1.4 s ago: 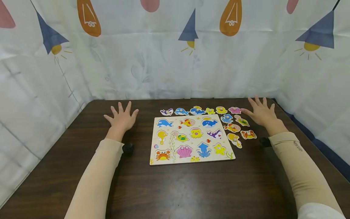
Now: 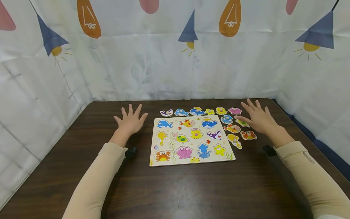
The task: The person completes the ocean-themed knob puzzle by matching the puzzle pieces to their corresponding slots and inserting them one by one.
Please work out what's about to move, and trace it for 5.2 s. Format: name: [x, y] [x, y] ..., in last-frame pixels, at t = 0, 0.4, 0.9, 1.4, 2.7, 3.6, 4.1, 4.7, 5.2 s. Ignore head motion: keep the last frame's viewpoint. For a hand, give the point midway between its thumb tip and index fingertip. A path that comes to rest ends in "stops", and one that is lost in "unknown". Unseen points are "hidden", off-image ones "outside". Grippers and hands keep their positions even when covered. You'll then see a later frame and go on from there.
orange and yellow fish puzzle piece: [232, 128] [232, 128] [232, 128] [232, 128] [231, 129] [232, 128] [234, 123] [223, 120] [211, 118]
left hand: [137, 109] [141, 111] [146, 114] [147, 119] unknown
right hand: [236, 110] [231, 114] [227, 119] [225, 121] [225, 128] [228, 129] [228, 123] [218, 119] [206, 118]

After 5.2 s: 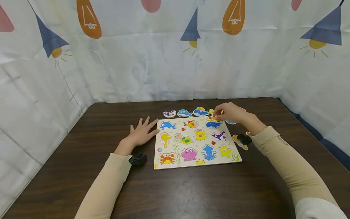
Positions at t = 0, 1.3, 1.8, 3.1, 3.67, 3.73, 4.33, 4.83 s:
orange and yellow fish puzzle piece: [215, 119] [191, 124] stops
right hand: [210, 119] [188, 123] [185, 124] [184, 125] [184, 124] [185, 124] [202, 115] [217, 115]

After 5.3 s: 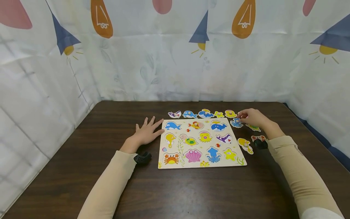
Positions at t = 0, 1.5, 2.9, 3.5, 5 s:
blue squid puzzle piece: [237, 122] [238, 122] [222, 139] [215, 151] [213, 156]
right hand: [235, 120] [234, 121] [218, 140] [211, 151] [208, 157]

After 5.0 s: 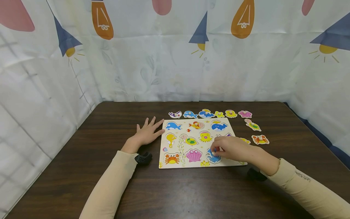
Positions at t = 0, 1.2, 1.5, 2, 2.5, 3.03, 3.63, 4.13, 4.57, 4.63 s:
right hand: [208, 157] [210, 154] [216, 146] [229, 139] [245, 136] [254, 139] [257, 140] [256, 140] [254, 137] [253, 136]

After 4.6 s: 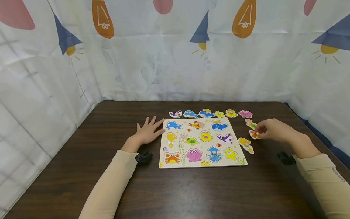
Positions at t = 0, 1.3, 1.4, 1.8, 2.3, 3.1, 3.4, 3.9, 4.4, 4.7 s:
orange crab puzzle piece: [256, 134] [217, 130] [214, 130] [203, 134] [190, 142] [175, 153] [173, 157] stops
right hand: [253, 136] [212, 132] [210, 132] [199, 136] [185, 144] [171, 155] [169, 157] [166, 159] stops

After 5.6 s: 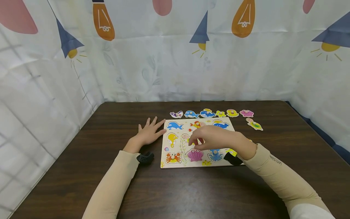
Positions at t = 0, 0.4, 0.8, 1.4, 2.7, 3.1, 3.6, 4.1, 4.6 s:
yellow seahorse puzzle piece: [248, 145] [248, 145] [248, 145] [248, 145] [248, 144] [246, 139] [237, 131] [222, 127] [206, 126]
right hand: [188, 150] [203, 144] [222, 140] [239, 140] [243, 147] [242, 141] [233, 133] [217, 130] [201, 128]

